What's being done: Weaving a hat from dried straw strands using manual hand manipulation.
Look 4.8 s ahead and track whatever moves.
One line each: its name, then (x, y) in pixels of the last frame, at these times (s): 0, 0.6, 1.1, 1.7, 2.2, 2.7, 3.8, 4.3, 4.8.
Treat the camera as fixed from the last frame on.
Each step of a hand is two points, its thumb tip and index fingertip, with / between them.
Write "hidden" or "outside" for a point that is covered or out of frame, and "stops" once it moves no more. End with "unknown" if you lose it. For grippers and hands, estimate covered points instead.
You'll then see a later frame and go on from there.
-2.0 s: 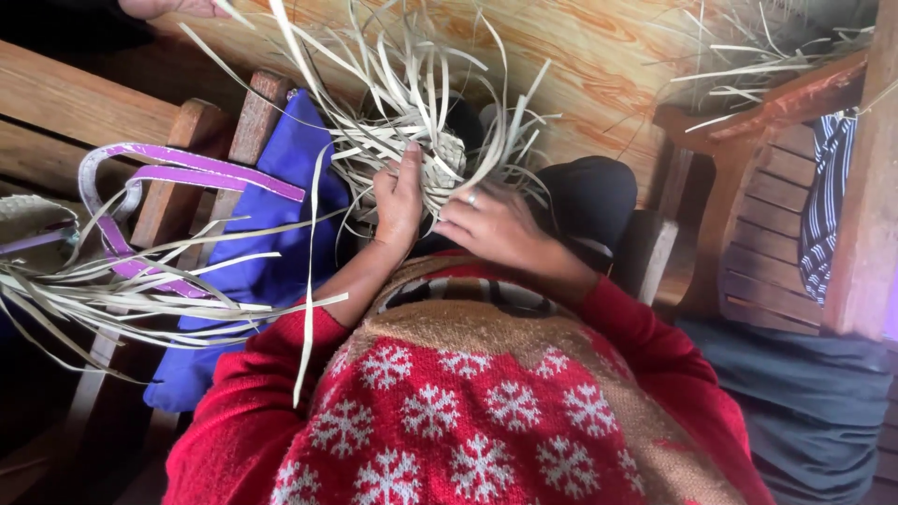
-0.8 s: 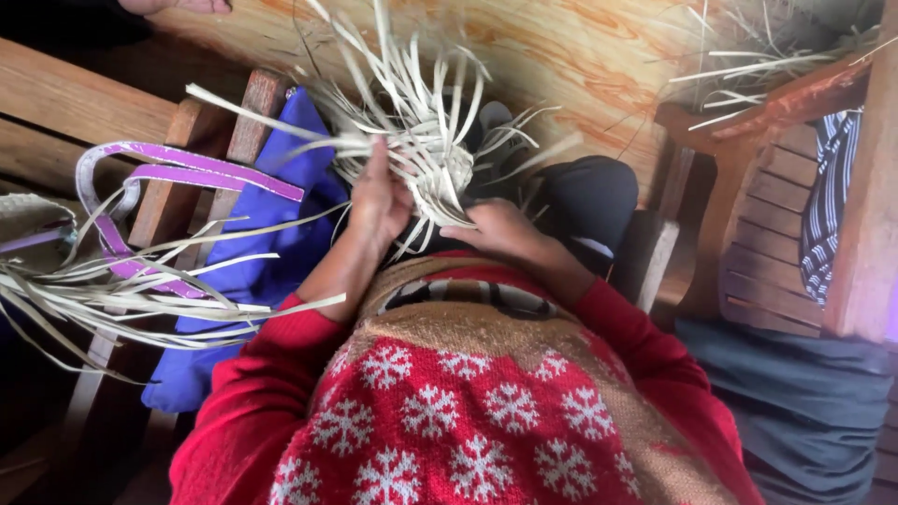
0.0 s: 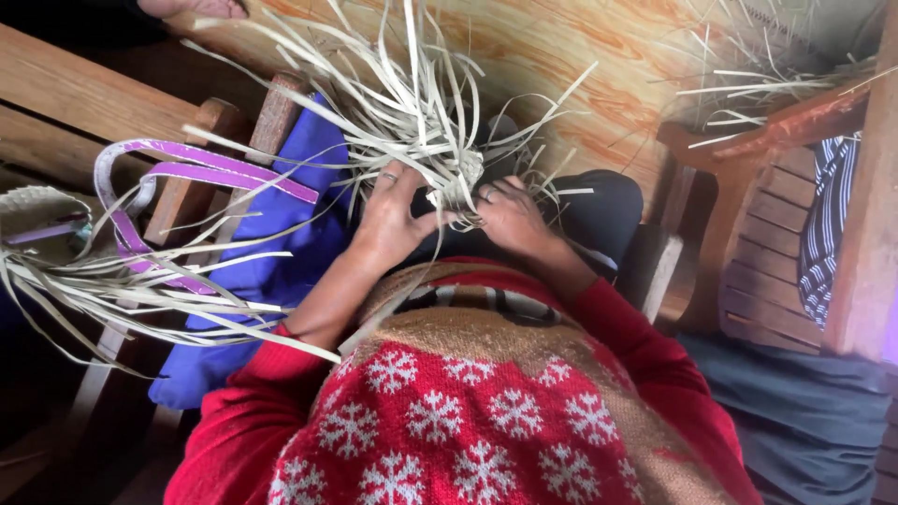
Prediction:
partly woven straw hat: (452, 168) (463, 180) (463, 160) (460, 154) (458, 150) (468, 152) (473, 156) (472, 170) (473, 164)
left hand: (455, 217)/(428, 183) (461, 176)/(433, 198) (473, 185)/(461, 174) (459, 168)/(452, 162) (470, 168)/(463, 161) (479, 168)/(460, 168) (473, 155)/(471, 155) (290, 121)/(300, 78) (468, 178)/(457, 174)
right hand: (473, 212)/(479, 208) (487, 214)/(489, 182) (501, 263)/(466, 243) (612, 424)/(595, 423) (473, 162)/(468, 153) (396, 283)/(387, 287) (484, 168)/(482, 166) (482, 171)/(475, 168) (492, 185)/(502, 173)

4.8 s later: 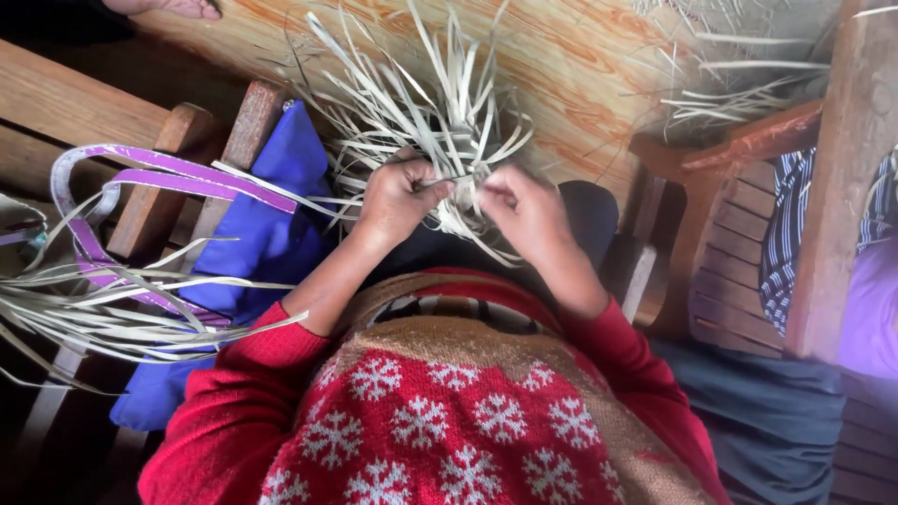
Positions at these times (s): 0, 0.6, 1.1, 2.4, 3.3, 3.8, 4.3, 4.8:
partly woven straw hat: (456, 175) (466, 191) (470, 190) (470, 195) (472, 190) (477, 190) (477, 180) (469, 183)
left hand: (451, 189)/(440, 186) (469, 206)/(449, 222) (467, 219)/(459, 227) (465, 229)/(474, 226) (457, 225)/(460, 213) (467, 221)/(475, 219) (470, 220)/(471, 201) (470, 229)/(466, 220)
right hand: (475, 197)/(485, 185) (476, 239)/(487, 208) (542, 187)/(545, 188) (467, 260)/(464, 258) (463, 246)/(474, 254) (464, 238)/(467, 253) (479, 213)/(468, 207) (465, 210)/(456, 209)

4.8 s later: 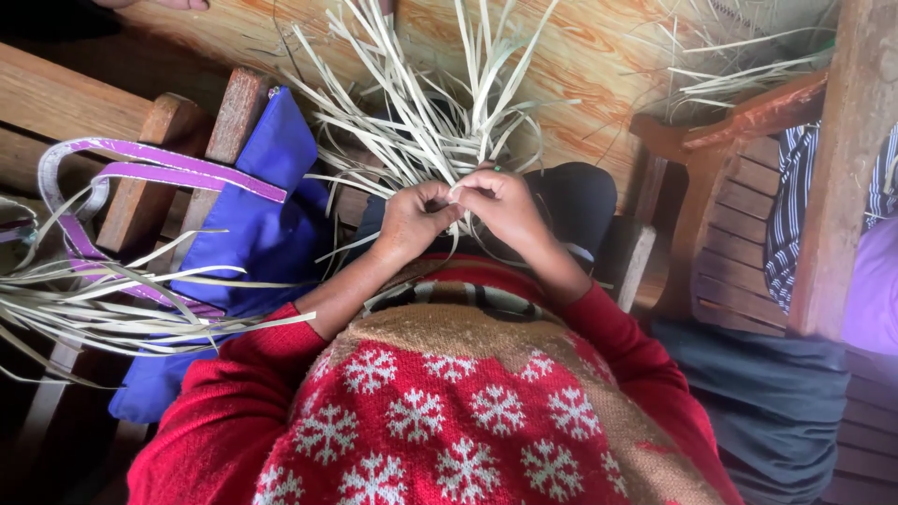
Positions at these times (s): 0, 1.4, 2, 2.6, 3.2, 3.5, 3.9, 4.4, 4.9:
left hand: (463, 213)/(459, 203) (443, 209)/(447, 202) (439, 191)/(441, 187) (443, 176)/(446, 170) (463, 193)/(460, 187) (458, 194)/(453, 188) (456, 194)/(454, 191) (451, 181)/(449, 175) (455, 181)/(455, 172)
right hand: (456, 192)/(447, 192) (448, 239)/(458, 246) (459, 210)/(464, 219) (471, 193)/(462, 189) (458, 167)/(449, 167) (460, 172)/(456, 168) (459, 179)/(459, 170) (487, 186)/(493, 179) (451, 202)/(459, 198)

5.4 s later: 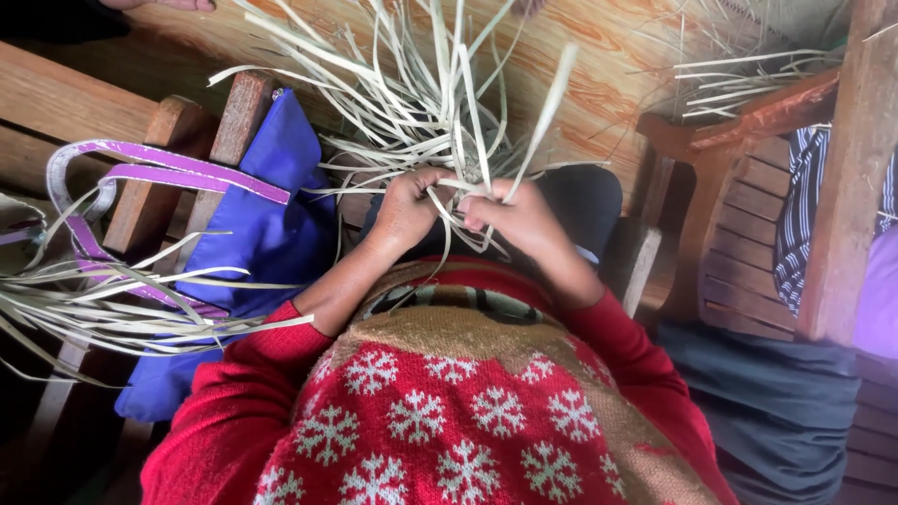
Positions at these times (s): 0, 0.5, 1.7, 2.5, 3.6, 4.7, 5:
left hand: (454, 185)/(461, 179) (463, 201)/(459, 199) (462, 198)/(458, 193) (459, 189)/(459, 187) (452, 187)/(454, 182) (463, 190)/(465, 191) (468, 202)/(464, 193)
right hand: (463, 207)/(462, 206) (463, 178)/(448, 167) (458, 191)/(468, 184) (489, 185)/(495, 179) (465, 203)/(476, 200) (463, 194)/(470, 194) (460, 186)/(463, 188)

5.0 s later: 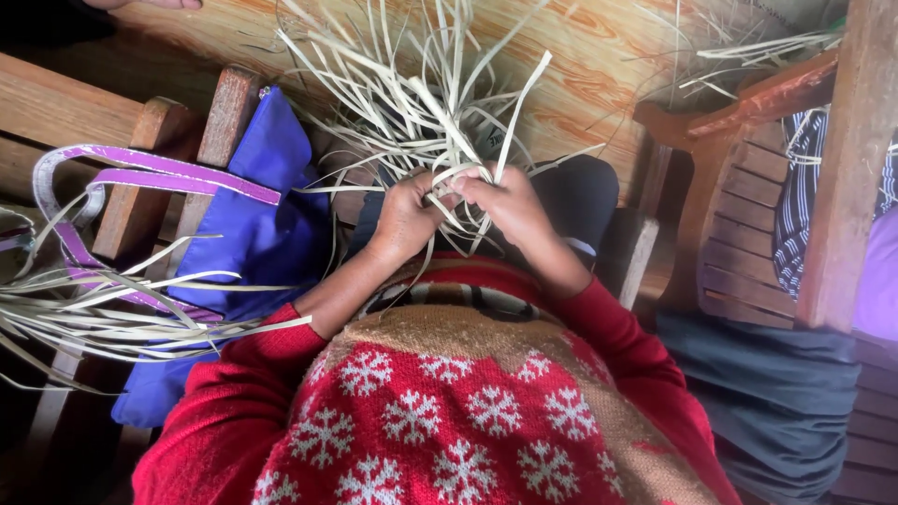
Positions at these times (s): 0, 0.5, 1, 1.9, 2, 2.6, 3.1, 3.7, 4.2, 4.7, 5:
partly woven straw hat: (452, 168) (455, 174) (447, 173) (435, 140) (438, 135) (446, 142) (447, 142) (456, 154) (477, 152) (476, 158) (462, 158)
left hand: (462, 198)/(458, 189) (448, 193)/(445, 189) (454, 194)/(451, 192) (428, 132)/(414, 144) (438, 135)/(432, 141) (332, 37)/(352, 59) (446, 135)/(439, 132) (450, 131)/(450, 135) (485, 167)/(479, 153) (478, 182)/(475, 172) (471, 160)/(462, 148)
right hand: (454, 182)/(456, 184) (474, 191)/(487, 162) (464, 203)/(464, 190) (475, 298)/(455, 292) (424, 267)/(396, 256) (445, 206)/(463, 209) (436, 215)/(443, 200) (597, 109)/(582, 109) (496, 143)/(499, 129) (484, 131)/(496, 131) (474, 174)/(482, 162)

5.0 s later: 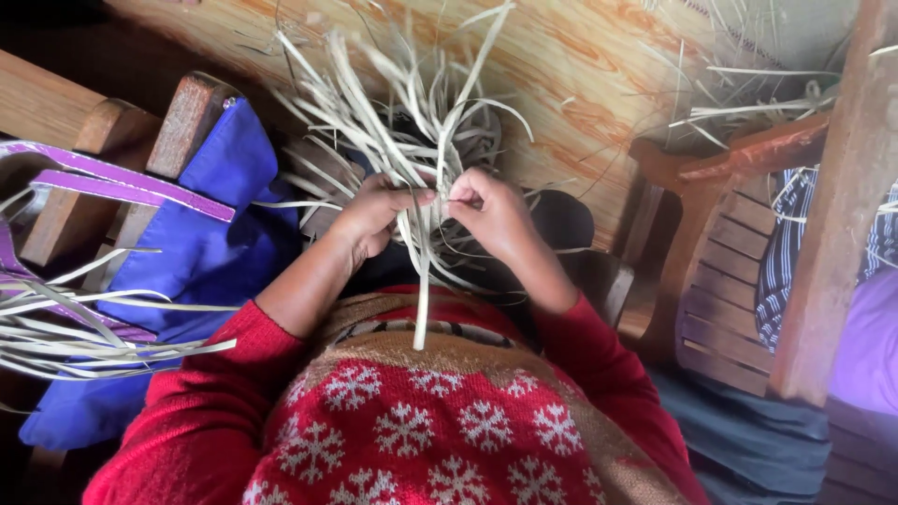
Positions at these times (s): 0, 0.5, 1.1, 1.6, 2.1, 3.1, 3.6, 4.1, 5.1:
partly woven straw hat: (432, 189) (426, 189) (429, 196) (413, 203) (418, 194) (416, 205) stops
left hand: (441, 193)/(435, 178) (438, 199)/(429, 181) (424, 199)/(388, 128) (372, 188)/(352, 200) (424, 197)/(416, 195) (305, 147)/(330, 115) (421, 192)/(410, 187) (341, 125)/(336, 132) (402, 196)/(399, 197)
right hand: (443, 207)/(452, 195) (436, 194)/(433, 186) (345, 342)/(331, 326) (424, 199)/(430, 195) (428, 200)/(430, 205) (428, 200)/(429, 195) (422, 200)/(426, 197) stops

